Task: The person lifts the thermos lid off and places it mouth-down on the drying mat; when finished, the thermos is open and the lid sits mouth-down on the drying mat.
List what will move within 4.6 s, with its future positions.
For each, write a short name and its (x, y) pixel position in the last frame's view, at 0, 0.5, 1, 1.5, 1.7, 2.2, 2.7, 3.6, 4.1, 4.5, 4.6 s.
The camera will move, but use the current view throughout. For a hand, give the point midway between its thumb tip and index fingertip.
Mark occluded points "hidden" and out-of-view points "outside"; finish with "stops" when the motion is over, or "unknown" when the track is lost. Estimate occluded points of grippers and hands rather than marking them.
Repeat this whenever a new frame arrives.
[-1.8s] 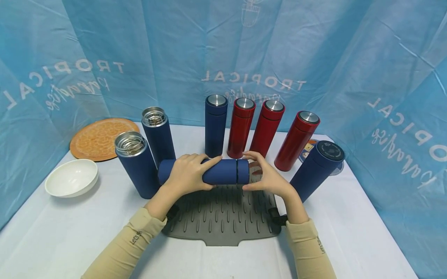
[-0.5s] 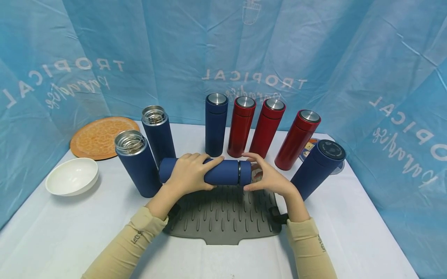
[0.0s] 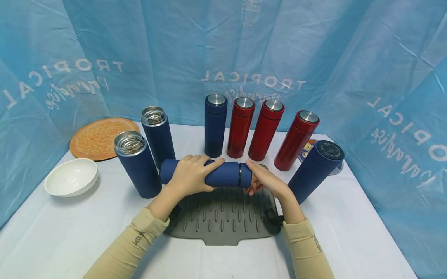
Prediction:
blue thermos body: (200, 173) (199, 173) (200, 173) (200, 173) (199, 173) (199, 173) (200, 172) (196, 139) (192, 132) stops
blue thermos lid with dark top: (247, 175) (245, 174) (247, 175) (246, 174) (246, 174) (246, 174) (252, 170) (252, 166) (250, 167) stops
left hand: (215, 173) (215, 173) (216, 174) (215, 173) (215, 173) (214, 173) (212, 170) (195, 133) (190, 130) (190, 133) (190, 134)

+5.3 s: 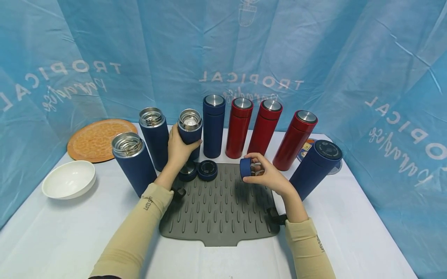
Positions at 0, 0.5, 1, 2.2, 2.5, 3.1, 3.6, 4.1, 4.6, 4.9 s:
blue thermos lid with dark top: (246, 168) (245, 169) (244, 167) (226, 169) stops
right hand: (240, 167) (239, 168) (238, 163) (219, 170) (218, 169) (244, 162) (254, 171) (254, 174) stops

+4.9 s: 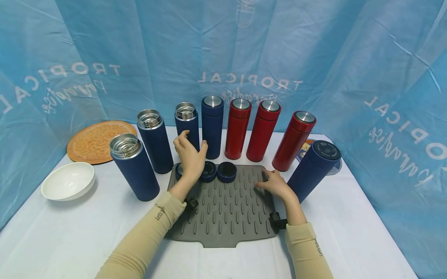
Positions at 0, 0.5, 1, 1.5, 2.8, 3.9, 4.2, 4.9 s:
blue thermos body: (212, 135) (212, 135) (212, 135) (213, 132) (215, 135) (214, 150) (213, 163) (205, 171)
blue thermos lid with silver top: (212, 105) (212, 105) (212, 105) (212, 105) (219, 117) (236, 138) (245, 155) (250, 171)
left hand: (193, 135) (209, 130) unknown
right hand: (254, 176) (254, 176) (254, 176) (254, 176) (253, 177) (253, 176) (252, 163) (245, 159)

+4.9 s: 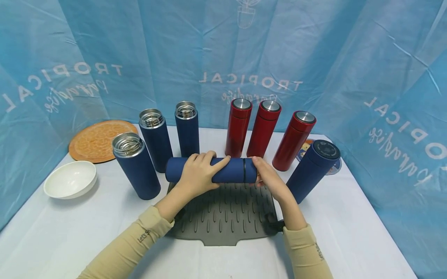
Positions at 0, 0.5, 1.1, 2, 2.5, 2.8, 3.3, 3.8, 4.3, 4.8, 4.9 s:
blue thermos body: (205, 170) (204, 172) (201, 172) (201, 172) (199, 174) stops
blue thermos lid with silver top: (251, 170) (250, 172) (247, 172) stops
right hand: (246, 158) (242, 161) (240, 166) (238, 169) (236, 174) (236, 175) (240, 162) (241, 170) (240, 171) (239, 169) (240, 166)

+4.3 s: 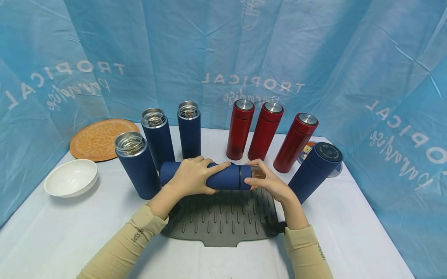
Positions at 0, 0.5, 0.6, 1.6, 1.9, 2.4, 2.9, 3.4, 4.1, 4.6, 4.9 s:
blue thermos lid with silver top: (247, 177) (246, 175) (246, 175) (248, 175) (249, 177) (249, 176) (249, 175) (249, 176) (251, 177) (251, 176) (255, 173)

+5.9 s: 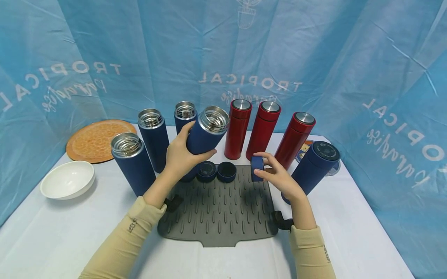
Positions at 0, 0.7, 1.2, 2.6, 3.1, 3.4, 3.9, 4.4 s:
blue thermos body: (200, 143) (212, 135) (216, 139) (215, 131) stops
left hand: (202, 136) (210, 133) (213, 137) (208, 123) (208, 126) (205, 137) (192, 173) (183, 185)
right hand: (251, 162) (248, 163) (248, 163) (246, 163) (246, 163) (248, 163) (242, 165) (241, 168)

